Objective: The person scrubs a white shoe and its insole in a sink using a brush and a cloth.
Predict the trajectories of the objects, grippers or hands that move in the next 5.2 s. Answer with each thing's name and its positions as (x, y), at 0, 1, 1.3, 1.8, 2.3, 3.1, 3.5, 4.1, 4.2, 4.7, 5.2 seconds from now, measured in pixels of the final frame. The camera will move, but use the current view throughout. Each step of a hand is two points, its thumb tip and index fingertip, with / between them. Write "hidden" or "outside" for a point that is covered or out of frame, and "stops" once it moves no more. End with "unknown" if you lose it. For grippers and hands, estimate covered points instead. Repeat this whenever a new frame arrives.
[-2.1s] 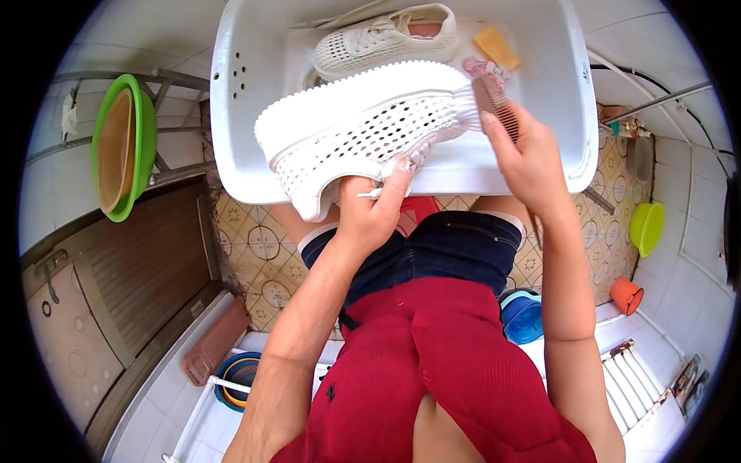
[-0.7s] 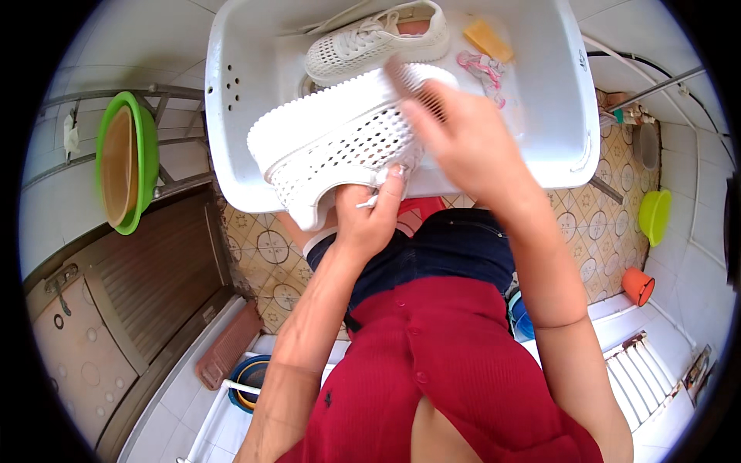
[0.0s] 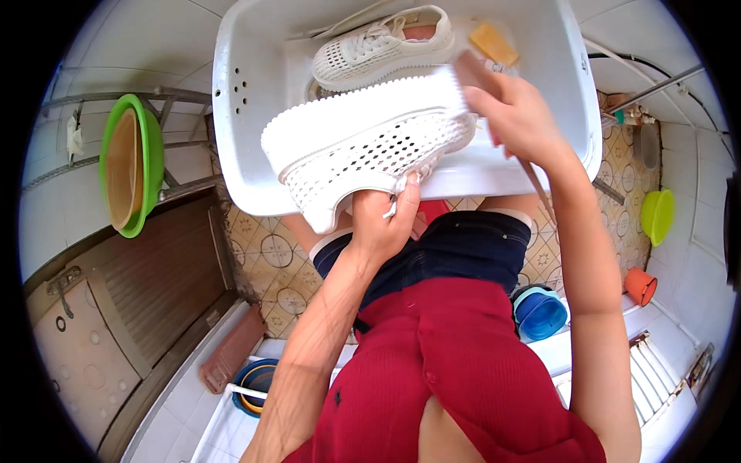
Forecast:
white perforated sneaker: (365, 137) (365, 143) (350, 140) (362, 141) (370, 130) (373, 138) (370, 129) (361, 136) (347, 137) (346, 123) (353, 121)
brown comb brush with white bristles: (475, 81) (490, 105) (396, 124) (464, 115) (439, 134) (362, 93) (390, 74) (451, 107) (457, 107) (424, 142) (426, 135)
left hand: (415, 178)/(419, 158) (410, 175)/(410, 155) (406, 181)/(409, 162) (416, 174)/(420, 157) (414, 171)/(423, 151) (421, 171)/(426, 149) (420, 170)/(416, 140) (354, 150)/(362, 129) (361, 153)/(362, 134) (318, 164)/(352, 131) (328, 161)/(358, 127)
right hand: (474, 89)/(465, 92) (485, 112)/(483, 126) (408, 140)/(402, 133) (459, 125)/(458, 127) (462, 138)/(470, 118) (392, 95)/(404, 76) (418, 83)/(428, 73) (458, 123)/(456, 106) (462, 123)/(462, 107) (441, 141)/(429, 129) (456, 129)/(442, 120)

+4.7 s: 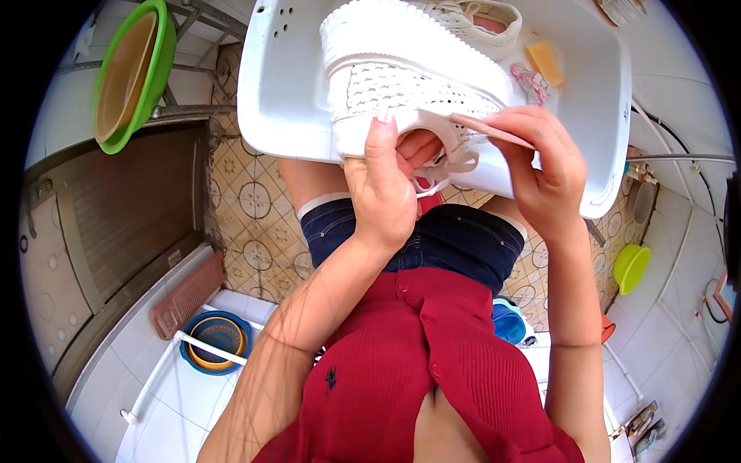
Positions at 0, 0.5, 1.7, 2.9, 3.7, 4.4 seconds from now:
white perforated sneaker: (408, 81) (418, 81) (420, 84) (432, 86) (437, 87) (441, 87)
brown comb brush with white bristles: (484, 128) (493, 123) (463, 135) (509, 123) (548, 127) hidden
left hand: (366, 112)/(407, 92) (381, 113)/(415, 90) (360, 119)/(404, 98) (370, 125)/(420, 103) (404, 108)/(404, 88) (429, 127)/(422, 102)
right hand: (499, 134)/(497, 118) (522, 129)/(516, 115) (501, 146)/(497, 136) (528, 137)/(529, 130) (544, 141)/(556, 133) unknown

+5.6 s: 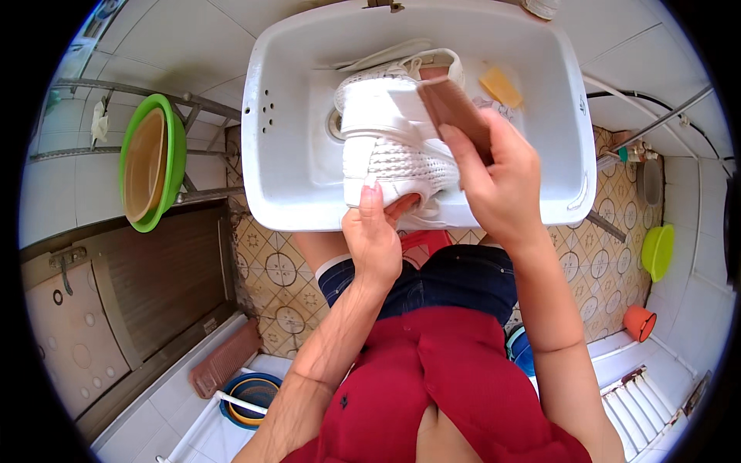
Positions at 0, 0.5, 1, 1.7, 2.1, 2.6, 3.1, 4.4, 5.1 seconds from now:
white perforated sneaker: (391, 141) (382, 151) (375, 141) (378, 139) (378, 138) (378, 139) (380, 139) (421, 134) (436, 136)
brown comb brush with white bristles: (446, 109) (440, 128) (429, 122) (412, 96) (418, 99) (436, 113) (446, 114) (454, 108) (486, 103)
left hand: (362, 181)/(389, 160) (332, 182)/(363, 162) (312, 148)/(338, 141) (315, 147)/(338, 139) (315, 145)/(338, 138) (312, 146)/(335, 137) (312, 145)/(334, 137) (416, 162)/(428, 174) (441, 176)/(442, 181)
right hand: (455, 132)/(462, 128) (436, 134)/(441, 138) (441, 129)/(442, 121) (423, 100)/(428, 93) (433, 104)/(439, 97) (451, 117)/(452, 108) (458, 117)/(461, 111) (478, 117)/(485, 105) (496, 121)/(509, 121)

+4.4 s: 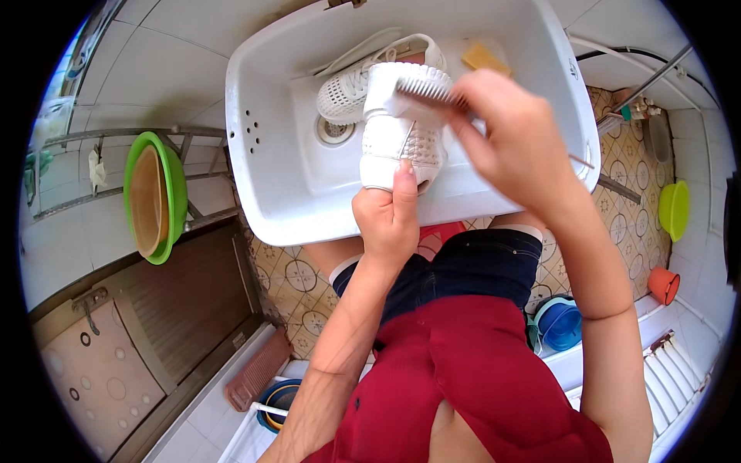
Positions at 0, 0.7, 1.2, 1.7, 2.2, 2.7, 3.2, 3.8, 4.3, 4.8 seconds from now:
white perforated sneaker: (403, 130) (420, 128) (429, 122) (438, 119) (437, 115) (427, 120) (434, 139) (413, 157) stops
brown comb brush with white bristles: (428, 97) (462, 86) (436, 154) (426, 178) (460, 151) (421, 189) (546, 120) (476, 145) (495, 97) (489, 127)
left hand: (401, 160)/(418, 168) (429, 169)/(435, 173) (445, 173)/(445, 170) (451, 176)/(449, 168) (448, 178)/(442, 153) (334, 168)/(410, 126) (420, 176)/(424, 159) (445, 204)/(434, 213) (439, 205)/(436, 200) (442, 205)/(431, 211)
right hand: (455, 102)/(461, 89) (476, 104)/(490, 101) (477, 142)/(485, 137) (479, 172)/(481, 164) (490, 166)/(494, 155) (464, 194)/(463, 183) (533, 136)/(543, 124) (481, 165)/(500, 165) (492, 109)/(508, 103) (496, 128)/(508, 123)

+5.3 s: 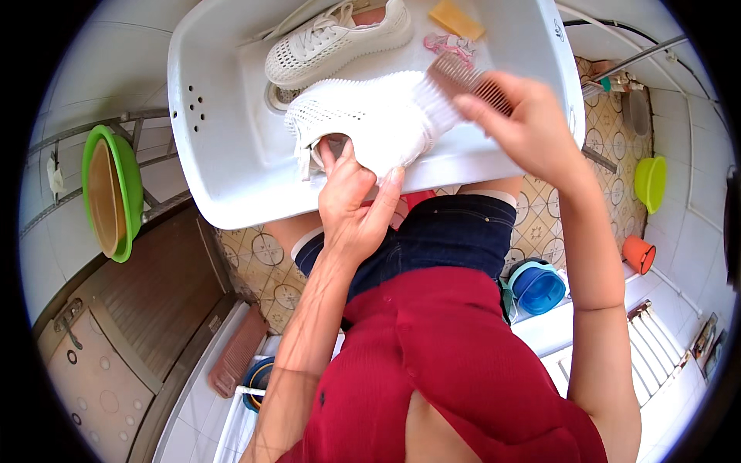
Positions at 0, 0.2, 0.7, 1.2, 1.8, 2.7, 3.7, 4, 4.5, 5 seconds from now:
white perforated sneaker: (368, 118) (370, 120) (360, 121) (350, 123) (350, 120) (313, 130) (298, 117) (324, 114) (314, 122) (356, 111)
brown comb brush with white bristles: (461, 86) (469, 68) (438, 147) (424, 111) (438, 99) (352, 59) (338, 94) (392, 69) (402, 62) (412, 56)
left hand: (398, 173)/(394, 170) (397, 171)/(393, 162) (384, 149)/(384, 144) (387, 152)/(385, 160) (380, 152)/(374, 170) (268, 125)/(275, 111) (309, 153)/(267, 103) (299, 154)/(249, 130) (276, 130)/(261, 107) (338, 139)/(303, 94)
right hand: (466, 91)/(479, 89) (472, 80)/(479, 71) (471, 141)/(440, 121) (457, 125)/(435, 104) (463, 106)/(441, 87) (359, 71)/(366, 54) (351, 104)/(360, 93) (389, 70)/(400, 64) (387, 34)/(395, 26) (417, 63)/(417, 49)

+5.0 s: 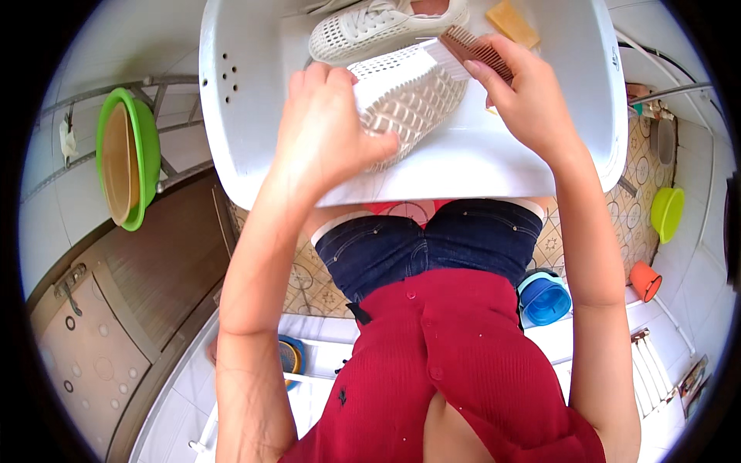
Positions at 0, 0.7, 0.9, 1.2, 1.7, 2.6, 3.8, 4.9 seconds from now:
white perforated sneaker: (403, 102) (404, 95) (395, 96) (396, 90) (410, 90) (446, 103) (386, 84) (370, 76)
brown comb brush with white bristles: (470, 54) (441, 82) (409, 95) (390, 111) (426, 109) (524, 92) (456, 67) (478, 63)
left hand: (381, 130)/(347, 76) (344, 137)/(330, 83) (356, 143)/(343, 88) (362, 135)/(350, 84) (371, 132)/(366, 89) (427, 98)/(401, 68) (354, 91)/(330, 92) (404, 96)/(410, 35)
right hand: (475, 63)/(475, 48) (468, 83)/(457, 71) (433, 94)/(423, 85) (410, 105)/(410, 104) (440, 105)/(445, 106) (538, 99)/(535, 84) (489, 66)/(476, 59) (473, 67)/(472, 55)

